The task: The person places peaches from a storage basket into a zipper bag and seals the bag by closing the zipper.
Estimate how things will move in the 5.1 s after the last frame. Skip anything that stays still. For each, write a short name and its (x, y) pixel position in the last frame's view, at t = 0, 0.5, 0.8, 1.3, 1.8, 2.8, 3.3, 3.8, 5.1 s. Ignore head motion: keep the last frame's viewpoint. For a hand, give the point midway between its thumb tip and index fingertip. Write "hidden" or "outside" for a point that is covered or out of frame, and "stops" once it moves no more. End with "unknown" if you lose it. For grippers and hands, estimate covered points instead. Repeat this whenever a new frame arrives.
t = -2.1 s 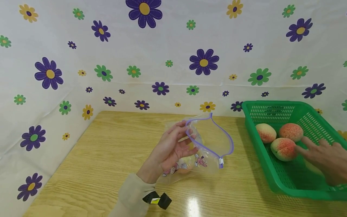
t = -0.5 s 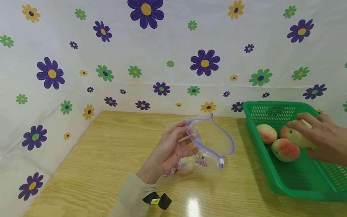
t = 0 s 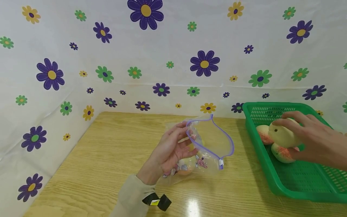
yellow-pink peach: (185, 166) (185, 166) (185, 166) (185, 166) (185, 166) (185, 166) (185, 166) (185, 166) (175, 164)
yellow-pink peach: (285, 133) (267, 133) (261, 134) (252, 136) (237, 140) (218, 153) (215, 156) (208, 157) (194, 154)
left hand: (182, 126) (182, 126) (183, 126) (183, 126) (185, 128) (186, 128) (185, 128) (183, 127) (175, 117)
right hand: (267, 138) (253, 137) (248, 137) (239, 139) (224, 143) (206, 154) (206, 155) (205, 153) (221, 131)

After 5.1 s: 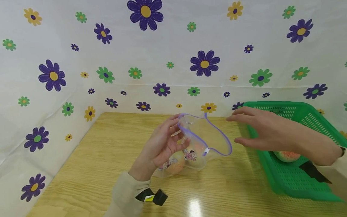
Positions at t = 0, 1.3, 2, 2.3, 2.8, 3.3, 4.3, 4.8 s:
clear zipper bag with purple seal: (193, 146) (192, 146) (192, 146) (193, 146) (192, 146) (193, 146) (200, 142) (201, 147)
left hand: (175, 117) (173, 118) (172, 118) (172, 118) (172, 118) (173, 118) (186, 114) (187, 120)
right hand: (221, 130) (240, 128) (247, 129) (250, 129) (254, 130) (258, 131) (259, 133) (259, 134)

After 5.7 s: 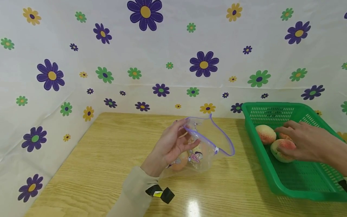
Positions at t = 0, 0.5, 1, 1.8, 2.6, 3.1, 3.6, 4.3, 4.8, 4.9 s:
yellow-pink peach: (284, 151) (284, 151) (284, 150) (283, 151) (283, 151) (284, 152) (288, 152) (293, 145) (298, 141) (299, 140)
right hand: (265, 139) (265, 146) (264, 149) (264, 149) (264, 149) (263, 149) (269, 151) (273, 145) (278, 144) (277, 142)

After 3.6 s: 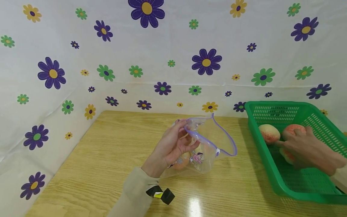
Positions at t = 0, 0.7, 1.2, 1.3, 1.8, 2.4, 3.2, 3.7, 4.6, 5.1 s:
yellow-pink peach: (292, 152) (297, 145) (303, 141) (304, 141) (307, 139) (308, 136) (310, 134) (303, 134) (292, 132) (286, 134)
right hand: (272, 151) (277, 145) (281, 144) (281, 142) (284, 141) (283, 138) (285, 133) (281, 135) (273, 135) (268, 137)

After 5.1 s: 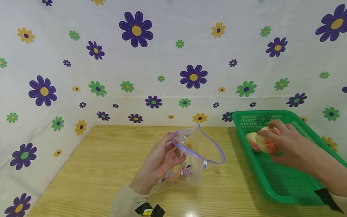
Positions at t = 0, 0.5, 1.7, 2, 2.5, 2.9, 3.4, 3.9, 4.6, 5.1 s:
yellow-pink peach: (269, 140) (263, 141) (252, 142) (249, 141) (241, 140) (234, 139) (224, 140) (214, 144) (204, 151) (202, 159)
right hand: (253, 143) (248, 144) (237, 145) (235, 144) (228, 142) (220, 142) (212, 143) (201, 147) (194, 154) (192, 162)

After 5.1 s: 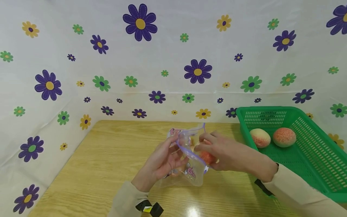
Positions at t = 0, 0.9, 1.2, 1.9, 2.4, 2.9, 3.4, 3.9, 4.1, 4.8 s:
yellow-pink peach: (205, 154) (205, 163) (203, 166) (197, 174) stops
right hand: (195, 157) (196, 163) (197, 158) (201, 157) (204, 151) (216, 141) (229, 132) (239, 128) (242, 127) (246, 127)

